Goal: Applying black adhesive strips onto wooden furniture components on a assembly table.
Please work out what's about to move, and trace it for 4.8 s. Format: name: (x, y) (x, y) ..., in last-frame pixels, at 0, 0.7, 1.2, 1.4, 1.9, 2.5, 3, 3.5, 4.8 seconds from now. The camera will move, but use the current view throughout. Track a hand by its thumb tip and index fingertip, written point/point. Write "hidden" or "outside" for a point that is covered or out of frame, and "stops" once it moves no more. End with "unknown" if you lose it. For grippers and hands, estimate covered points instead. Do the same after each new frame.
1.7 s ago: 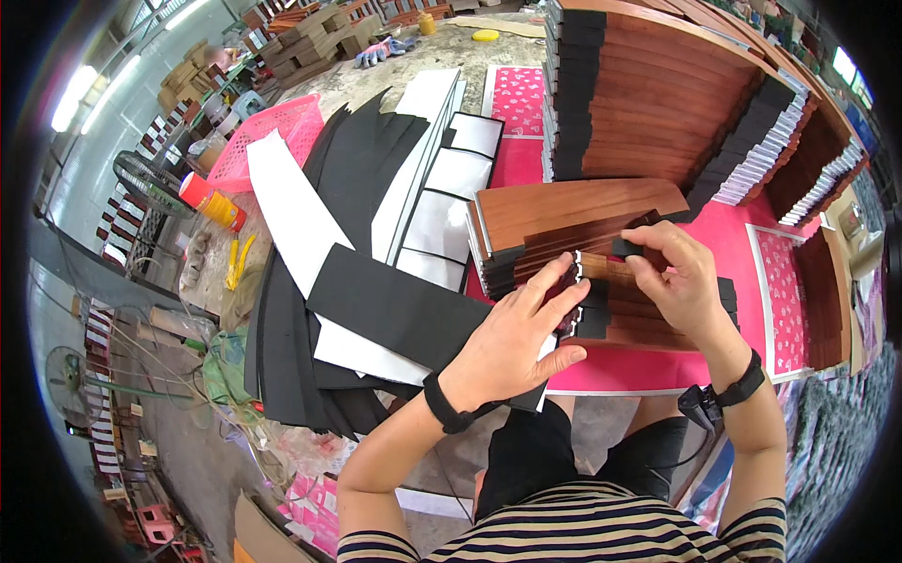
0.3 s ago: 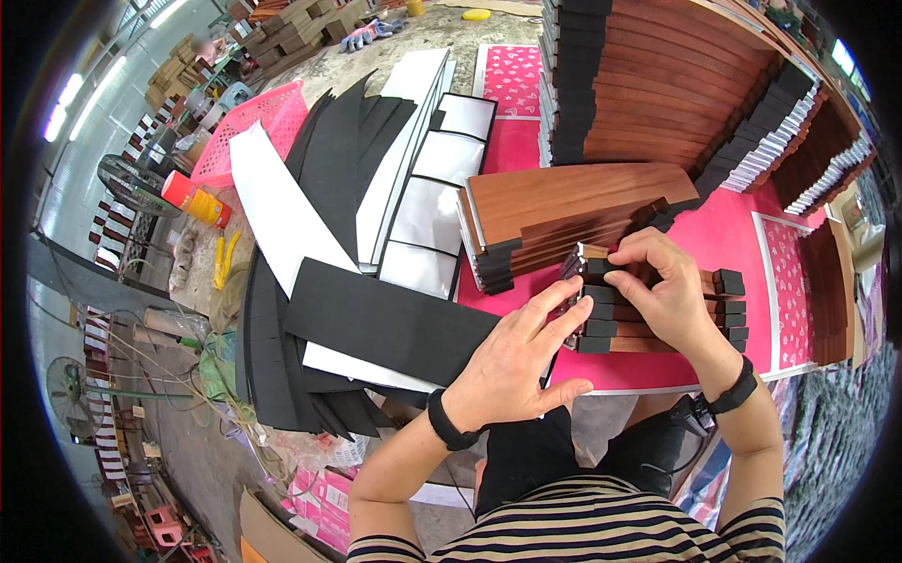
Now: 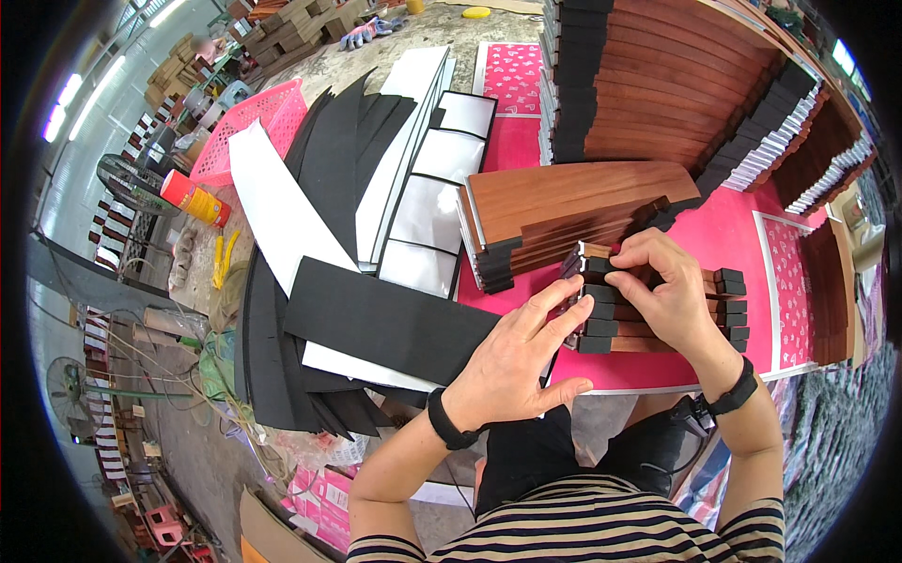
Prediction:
black adhesive foam sheet: (402, 327) (402, 327) (402, 327) (402, 327) (402, 327) (396, 338) (400, 371) (404, 363) (413, 343)
small black adhesive strip: hidden hidden hidden hidden hidden hidden hidden (527, 393) (620, 238)
right hand: (612, 276)/(620, 261) (611, 278)/(618, 262) (609, 277)/(615, 264) (610, 275)/(616, 262) (616, 276)/(614, 260) (585, 379)/(587, 362) (525, 401)/(532, 382) (524, 397)/(535, 387) (622, 252)/(616, 217)

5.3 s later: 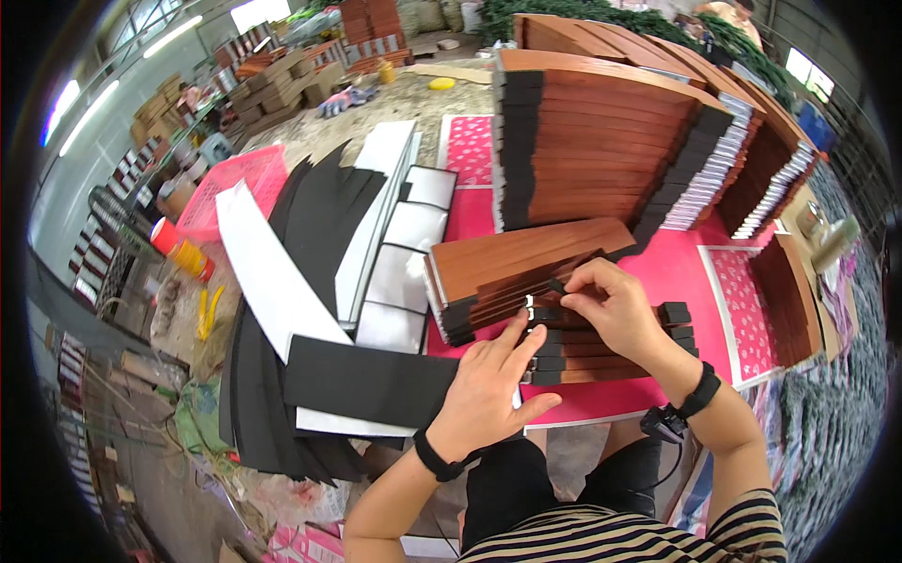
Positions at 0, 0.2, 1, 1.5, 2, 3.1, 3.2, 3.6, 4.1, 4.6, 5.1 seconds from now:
small black adhesive strip: (555, 289) (541, 297) stops
left hand: (554, 396)/(535, 326) (558, 404)/(536, 330) (557, 410)/(540, 339) (556, 410)/(541, 338) (557, 407)/(543, 336) (524, 389)/(510, 326) (523, 389)/(508, 328) (518, 383)/(508, 327) (521, 390)/(513, 345) (526, 396)/(527, 366) (533, 401)/(530, 372)
right hand: (566, 299)/(573, 287) (557, 307)/(562, 293) (556, 308)/(553, 302) (557, 308)/(555, 300) (556, 309)/(554, 301) (596, 309)/(588, 290) (604, 317)/(598, 299) (672, 343)/(693, 307) (661, 353)/(673, 324) (578, 383)/(578, 360) unknown

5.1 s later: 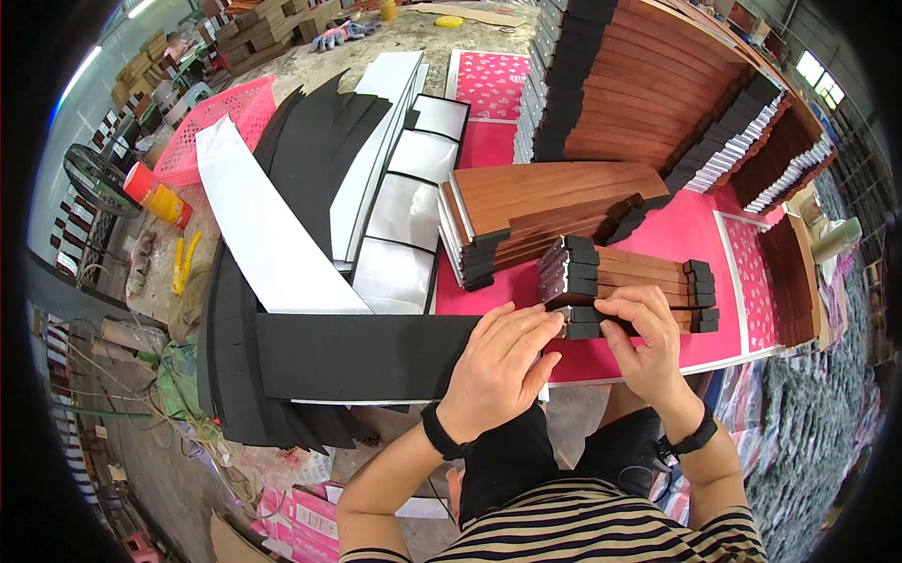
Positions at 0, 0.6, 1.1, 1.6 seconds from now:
left hand: (555, 355)/(556, 321) (535, 344)/(540, 299) (517, 375)/(514, 290) (589, 321)/(519, 222)

